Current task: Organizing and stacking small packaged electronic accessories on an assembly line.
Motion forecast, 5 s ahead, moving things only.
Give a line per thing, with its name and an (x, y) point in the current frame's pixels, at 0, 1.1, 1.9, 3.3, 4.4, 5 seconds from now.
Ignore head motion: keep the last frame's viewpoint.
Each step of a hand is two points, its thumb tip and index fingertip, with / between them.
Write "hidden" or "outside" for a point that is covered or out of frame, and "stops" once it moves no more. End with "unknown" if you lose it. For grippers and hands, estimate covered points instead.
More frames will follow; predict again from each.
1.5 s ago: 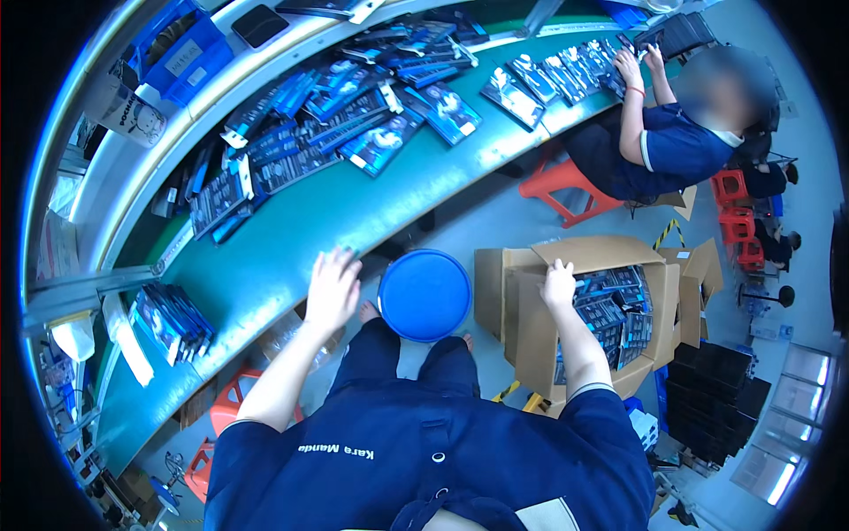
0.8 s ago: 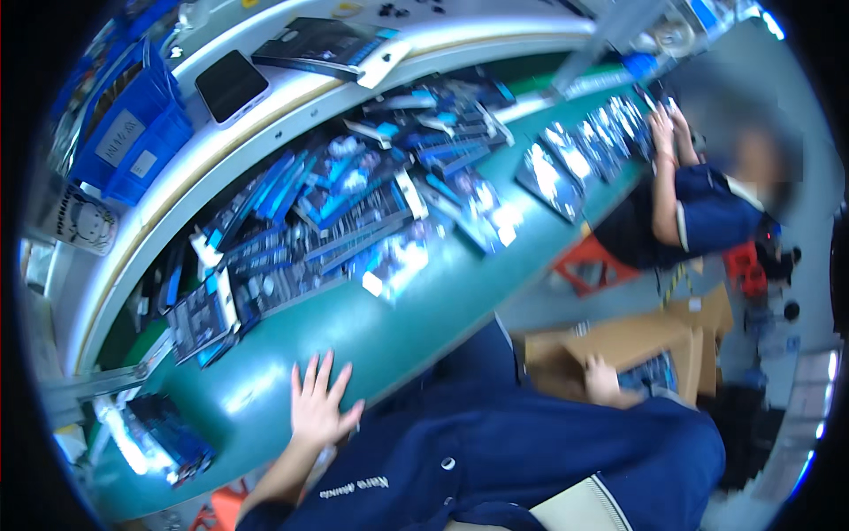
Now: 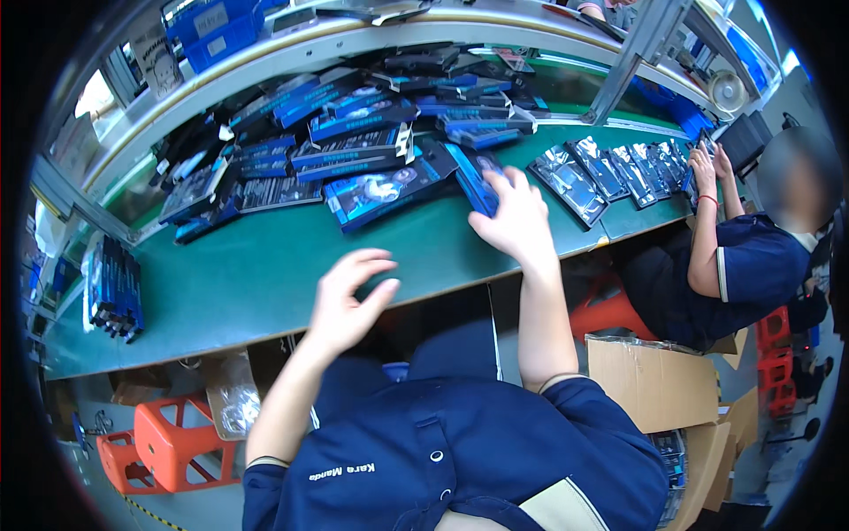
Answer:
blue and black retail box: (478, 179) (411, 228) (349, 249) (330, 252) (228, 283) (228, 283)
blue and black retail box: (389, 190) (389, 190) (389, 190) (389, 190) (387, 219) (343, 287)
phone case in clear plastic: (568, 186) (524, 209) (402, 186) hidden hidden hidden
phone case in clear plastic: (598, 169) (598, 169) (598, 169) (598, 169) (591, 189) (463, 241)
left hand: (392, 288)/(390, 268) (425, 266)/(406, 165) (405, 266)/(319, 155) (318, 266)/(283, 230) (362, 259)/(366, 218) (393, 322)/(390, 242)
right hand: (481, 220)/(493, 173) (561, 199)/(582, 167) (417, 187)/(403, 108) (344, 243)/(372, 223) (603, 193)/(621, 199) (491, 223)/(511, 195)

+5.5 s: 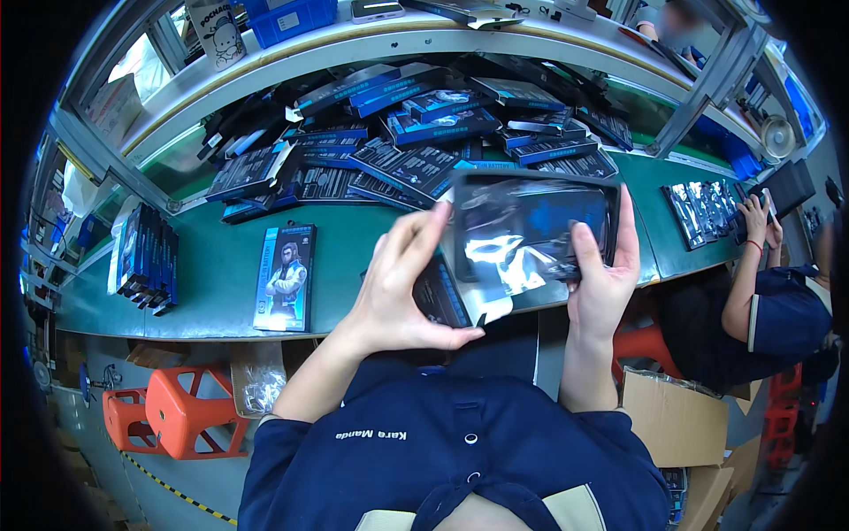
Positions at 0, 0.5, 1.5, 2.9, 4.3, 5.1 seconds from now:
blue and black retail box: (438, 292) (451, 248) (411, 262) (286, 280) stops
blue and black retail box: (405, 170) (405, 170) (405, 170) (474, 304) (439, 263) (426, 278)
phone case in clear plastic: (535, 232) (449, 214) hidden hidden hidden hidden
phone case in clear plastic: (683, 215) (683, 215) (683, 215) (639, 249) hidden hidden
left hand: (463, 330)/(448, 205) (497, 298)/(385, 188) (383, 237)/(361, 219) (464, 353)/(495, 289) (503, 291)/(410, 198) (429, 280)/(391, 215)
right hand: (589, 222)/(613, 190) (467, 264)/(473, 208) (441, 223)/(458, 212) (648, 264)/(674, 270) (487, 267)/(478, 249) (451, 286)/(489, 254)

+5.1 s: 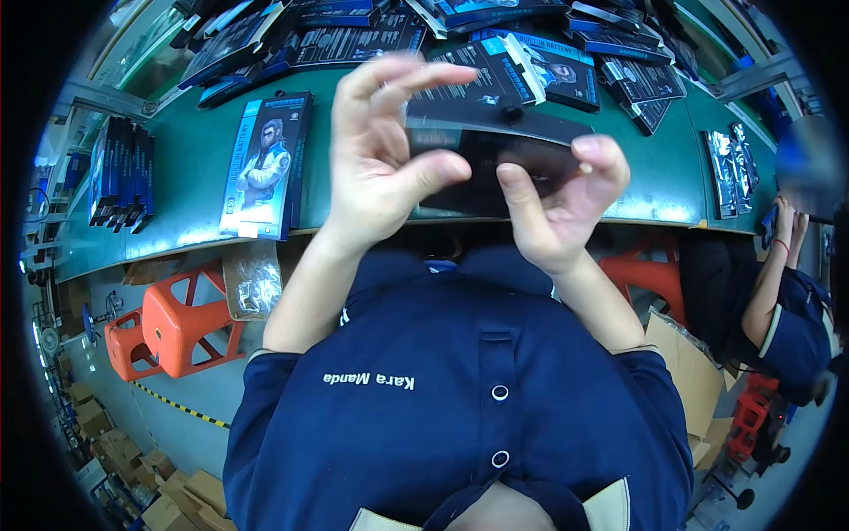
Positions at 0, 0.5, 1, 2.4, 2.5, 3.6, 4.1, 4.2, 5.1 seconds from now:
blue and black retail box: (497, 159) (265, 149) (247, 168) (247, 168) (247, 168) (247, 168) (247, 168) (247, 168) hidden
blue and black retail box: (480, 76) (442, 97) (438, 167) (489, 145) (492, 149) (463, 96) (455, 143) (442, 159) (240, 175)
blue and black retail box: (554, 69) (554, 69) (554, 69) (554, 69) (554, 69) (554, 69) (554, 69) (554, 69) (472, 188)
phone case in clear plastic: (720, 174) (720, 174) (710, 184) (645, 116) (641, 108) hidden hidden hidden hidden
phone case in clear plastic: hidden hidden (747, 169) (747, 169) (747, 169) (747, 169) (747, 169) (747, 169) (721, 171)
left hand: (473, 163)/(425, 62) (292, 171)/(244, 131) (462, 215)/(481, 130) (509, 218)/(475, 11) (510, 203)/(462, 4) (435, 69)/(379, 35) (459, 263)/(466, 128) (457, 276)/(423, 122) (471, 186)/(495, 130)
right hand: (501, 175)/(566, 141) (510, 125)/(526, 101) (719, 203)/(722, 218) (703, 124)/(754, 49) (697, 120)/(750, 41) (494, 105)/(520, 84) (503, 85)/(506, 46) (460, 96)/(475, 41) (727, 195)/(728, 210)

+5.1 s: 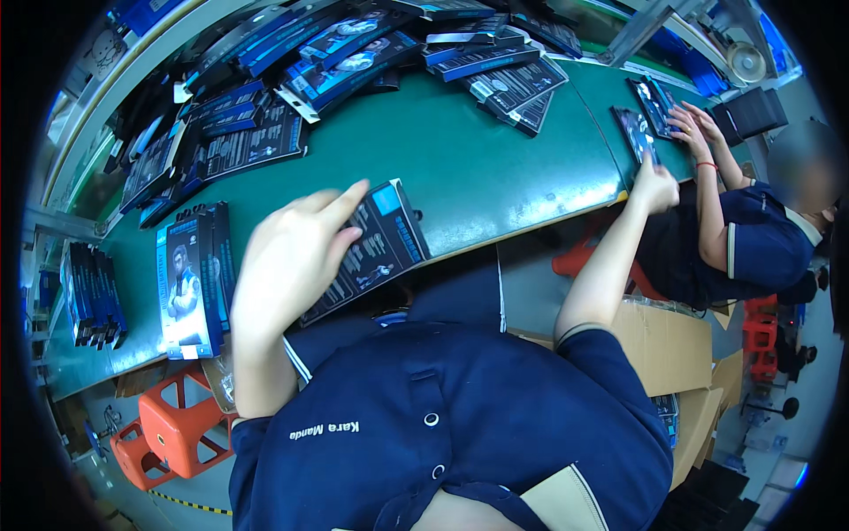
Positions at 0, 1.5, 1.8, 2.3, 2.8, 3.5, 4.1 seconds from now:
blue and black retail box: (365, 252) (376, 226) (340, 213) (332, 216) (193, 236) (177, 278) (177, 278)
blue and black retail box: (354, 69) (354, 69) (354, 69) (354, 69) (350, 64) (435, 237) (378, 219)
phone case in clear plastic: (637, 137) (340, 169) hidden hidden hidden hidden hidden
phone case in clear plastic: hidden hidden (582, 150) (582, 150) (582, 150) (582, 150) (606, 150)
left hand: (367, 249)/(373, 194) (443, 252)/(293, 129) (420, 245)/(291, 192) (310, 181)/(272, 179) (258, 263)/(169, 202) (408, 290)/(416, 227) (423, 252)/(428, 181)
right hand: (650, 157)/(656, 172) (421, 193)/(409, 136) (389, 168)/(371, 148) (365, 192)/(400, 167) (330, 118)/(328, 77) (588, 141)/(599, 134) (625, 171)/(636, 183)

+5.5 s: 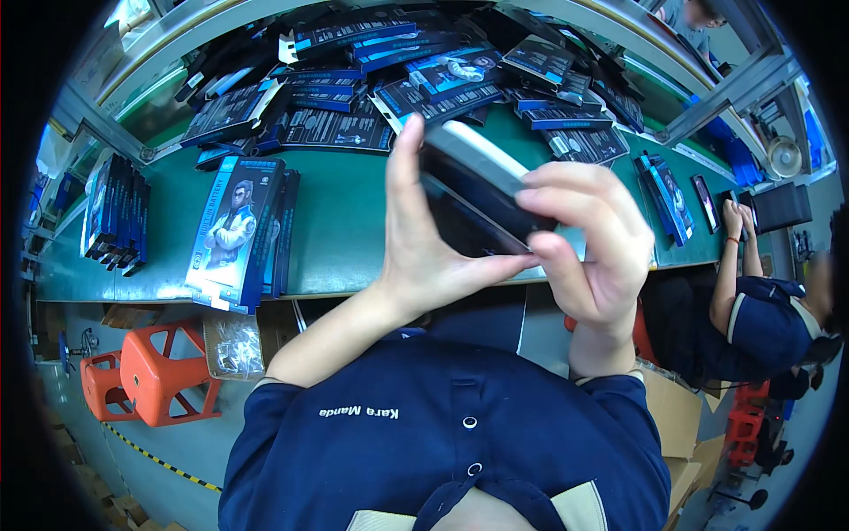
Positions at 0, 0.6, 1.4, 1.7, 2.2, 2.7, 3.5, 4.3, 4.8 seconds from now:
blue and black retail box: (478, 206) (458, 200) (232, 220) (222, 218) stops
blue and black retail box: (431, 102) (431, 102) (433, 117) (468, 250) (457, 182) (441, 159) (426, 173) stops
pair of blue retail boxes: (667, 196) (667, 196) (667, 196) (667, 196) (657, 193) (644, 217) (565, 243) (171, 237) (169, 233)
left hand: (518, 259)/(414, 123) (439, 170)/(408, 146) (254, 244)/(206, 186) (422, 290)/(448, 217) (459, 227)/(454, 165) (459, 197)/(441, 156) (548, 284)/(544, 211) (178, 248)/(172, 225) (205, 244)/(191, 216)
right hand: (511, 228)/(517, 187) (491, 179)/(517, 161) (447, 147)/(429, 125) (641, 192)/(648, 189) (642, 202)/(673, 181) (622, 220)/(661, 201) (573, 244)/(602, 212) (271, 171)/(288, 209) (301, 197)/(321, 191)

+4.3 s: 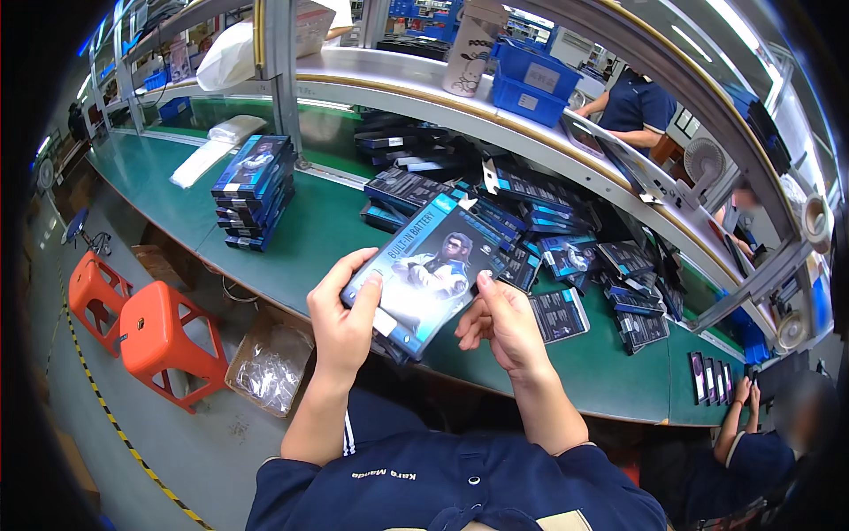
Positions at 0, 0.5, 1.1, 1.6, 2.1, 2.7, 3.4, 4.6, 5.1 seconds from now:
blue and black retail box: (395, 350) (395, 350) (324, 271) (285, 231) (267, 229) (269, 225) (258, 226) hidden hidden
pair of blue retail boxes: (424, 272) (408, 265) (336, 221) (298, 193) (279, 191) (284, 189) (281, 190) (286, 178) (286, 178)
stack of blue retail boxes: (255, 190) (255, 190) (255, 190) (255, 190) (245, 183) stops
left hand: (379, 277)/(376, 254) (386, 287)/(379, 257) (314, 243)/(304, 226) (224, 227)/(211, 226) (201, 184)/(208, 194) (216, 174)/(228, 187) (230, 169)/(242, 182) (408, 202)/(405, 192) (554, 364)/(567, 346)
right hand: (481, 272)/(468, 302) (473, 298)/(463, 298) (359, 236)/(375, 235) (304, 196)/(331, 202) (298, 187)/(330, 210) (297, 185)/(332, 197) (270, 228)/(314, 207) (328, 343)/(319, 303) (428, 409)/(405, 375)

